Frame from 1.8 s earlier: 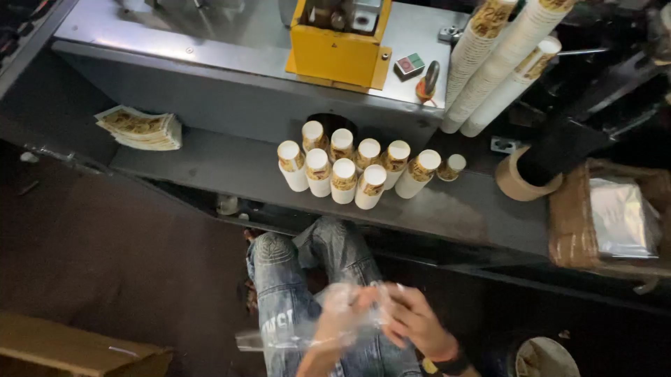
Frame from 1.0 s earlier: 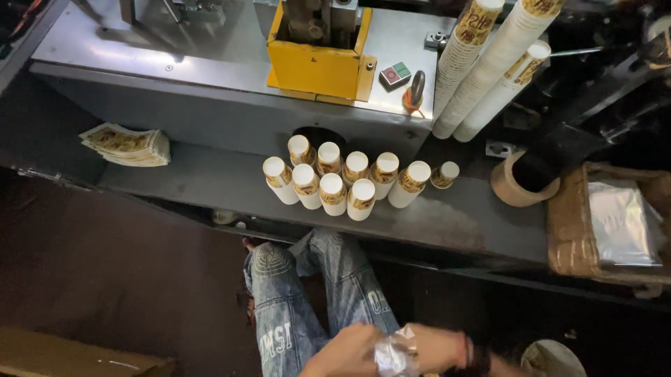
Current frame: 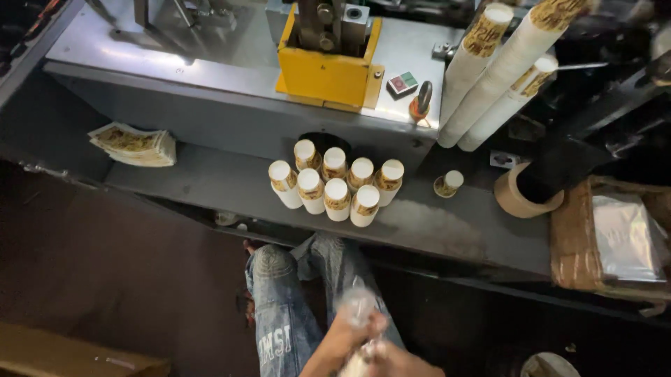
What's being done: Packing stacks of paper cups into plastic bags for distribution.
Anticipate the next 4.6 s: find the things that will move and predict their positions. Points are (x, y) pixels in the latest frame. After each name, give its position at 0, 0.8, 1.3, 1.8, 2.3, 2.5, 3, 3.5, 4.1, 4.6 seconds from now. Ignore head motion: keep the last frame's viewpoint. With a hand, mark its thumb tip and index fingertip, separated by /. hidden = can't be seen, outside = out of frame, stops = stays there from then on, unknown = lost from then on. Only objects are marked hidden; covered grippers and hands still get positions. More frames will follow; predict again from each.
clear plastic bag: hidden hidden (333, 310) (325, 302) (332, 307) (330, 310) (333, 343) (335, 322) (331, 331) (346, 333)
right hand: (379, 339)/(378, 336) (341, 308)/(333, 298) (342, 305)/(340, 295) (349, 315)/(349, 283) (359, 306)/(361, 310) (351, 308)/(352, 304) (413, 351)/(419, 365) (362, 302)/(356, 294) (368, 304)/(367, 315) (380, 309)/(381, 327)

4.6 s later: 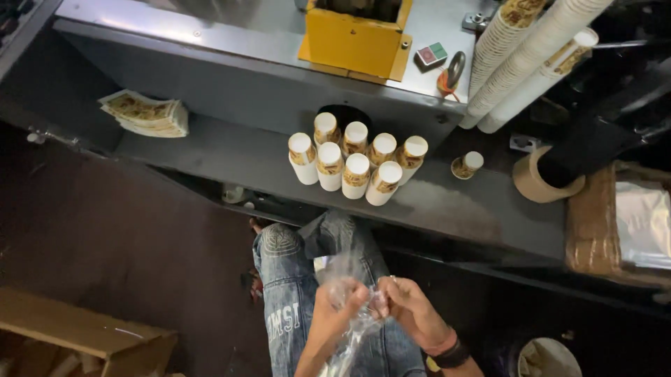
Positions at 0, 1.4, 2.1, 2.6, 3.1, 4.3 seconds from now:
short stack of paper cups: (384, 183) (353, 349) hidden hidden hidden hidden
clear plastic bag: hidden hidden hidden (343, 289) (354, 306) (322, 308)
left hand: (366, 299)/(369, 301) (348, 329)/(347, 323) unknown
right hand: (390, 289)/(389, 307) (365, 310)/(356, 311) (364, 291)/(345, 300) (365, 288)/(367, 291) (372, 285)/(375, 285) (367, 280)/(358, 276)

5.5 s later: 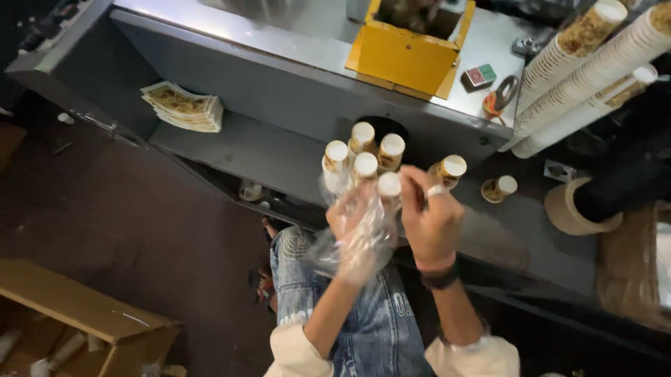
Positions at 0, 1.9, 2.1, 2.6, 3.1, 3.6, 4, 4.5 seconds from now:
clear plastic bag: hidden hidden (339, 333) (367, 309) (401, 349) (333, 313) (363, 351) (322, 183)
right hand: (405, 176)/(408, 172) (350, 305)/(342, 293) (335, 326)/(338, 291) (383, 291)/(379, 298) (420, 300)/(419, 304) (383, 290)/(378, 300) (365, 339)/(366, 342) (379, 155)/(376, 147)

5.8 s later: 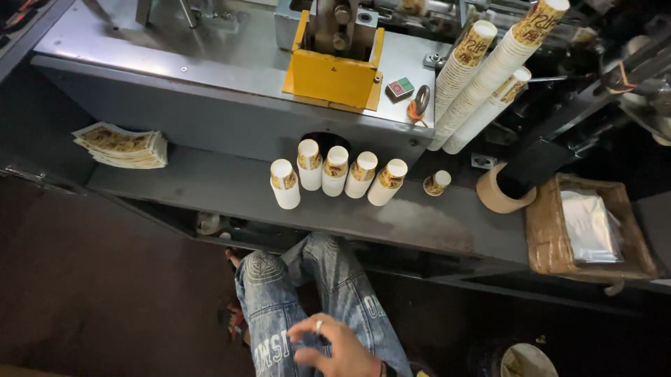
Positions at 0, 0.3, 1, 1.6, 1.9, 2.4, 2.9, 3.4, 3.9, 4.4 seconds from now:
short stack of paper cups: (284, 184) (284, 184) (284, 184) (284, 184) (284, 184) (284, 184) (295, 259) (334, 366) hidden hidden
clear plastic bag: hidden hidden (349, 330) (303, 339) (322, 360) (292, 279) (296, 262) (336, 348) hidden hidden
printed paper cup: (437, 183) (437, 183) (437, 183) (437, 183) (437, 183) (437, 183) (437, 183) (437, 183) (437, 183) (536, 104)
left hand: outside/(279, 370) outside (343, 335)/(345, 336) (324, 306)/(331, 309) (325, 332)/(325, 337) (282, 253)/(287, 247) (290, 248)/(288, 247) (328, 352)/(327, 347) unknown
right hand: (296, 356)/(292, 335) (308, 334)/(303, 326) (355, 285)/(352, 290) (337, 301)/(331, 290) (348, 304)/(349, 326) (326, 250)/(323, 249) (311, 226)/(312, 220) (340, 325)/(333, 336) (360, 272)/(360, 258) (511, 107)/(552, 85)

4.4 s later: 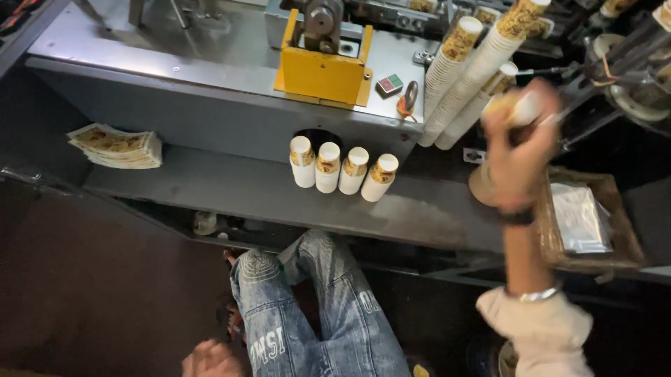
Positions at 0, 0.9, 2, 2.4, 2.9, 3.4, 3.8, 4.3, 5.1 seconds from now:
printed paper cup: (514, 109) (502, 84) hidden hidden hidden hidden hidden hidden hidden
medium-tall stack of paper cups: (472, 110) (461, 123) (415, 183) (434, 173) (458, 177) (425, 199) (421, 203) (421, 203) hidden
very tall stack of paper cups: (480, 71) (480, 71) (480, 71) (480, 71) (480, 71) (480, 71) (464, 74) (513, 103) (408, 177)
short stack of paper cups: hidden hidden hidden (385, 198) (385, 198) (328, 209) (291, 197) stops
left hand: (203, 349)/(217, 339) (284, 318)/(296, 313) (402, 210)/(380, 195) (398, 214)/(369, 199) (398, 210)/(367, 199) (342, 216)/(316, 211) (307, 219)/(282, 213) (315, 224)/(296, 218) (400, 204)/(374, 194)
right hand: (490, 111)/(528, 90) (484, 92)/(534, 67) (393, 202)/(407, 177) (399, 193)/(423, 159) (418, 190)/(454, 158) (412, 214)/(435, 186) (455, 93)/(495, 55) (474, 146)/(502, 114) (388, 196)/(400, 173)

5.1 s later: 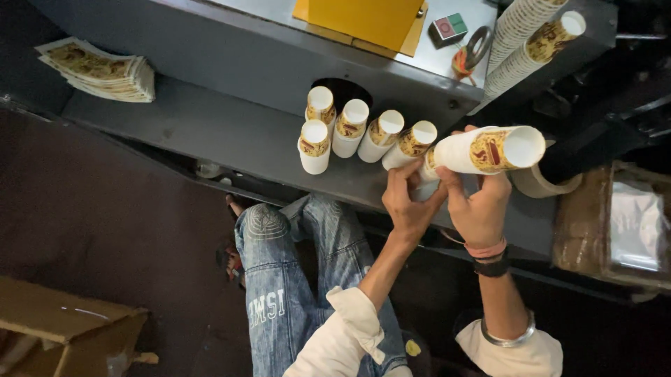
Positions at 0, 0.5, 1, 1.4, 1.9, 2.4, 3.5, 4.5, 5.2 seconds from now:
very tall stack of paper cups: (484, 151) (552, 169) (474, 193) (438, 171) (448, 165) (501, 168) hidden hidden hidden
short stack of paper cups: (428, 170) (434, 165) (339, 167) (339, 160) stops
short stack of paper cups: hidden hidden hidden hidden (421, 188) (430, 176) (369, 167) stops
medium stack of paper cups: (527, 61) (527, 61) (527, 61) (527, 61) (527, 61) (527, 61) (466, 157) (499, 167) (497, 170)
short stack of paper cups: hidden hidden hidden hidden hidden hidden (427, 180) (442, 161) (442, 161)
left hand: (447, 177)/(418, 160) (447, 183)/(407, 165) (360, 178)/(332, 179) (439, 191)/(415, 165) (443, 182)/(415, 165) (429, 191)/(402, 177) (451, 187)/(428, 158) (431, 215)/(428, 194) (429, 217)/(431, 203)
right hand: (439, 168)/(462, 140) (497, 175)/(549, 141) (464, 187)/(498, 160) (432, 180)/(451, 149) (451, 174)/(487, 148) (477, 167)/(508, 152) (443, 176)/(463, 146) (480, 183)/(523, 157) outside

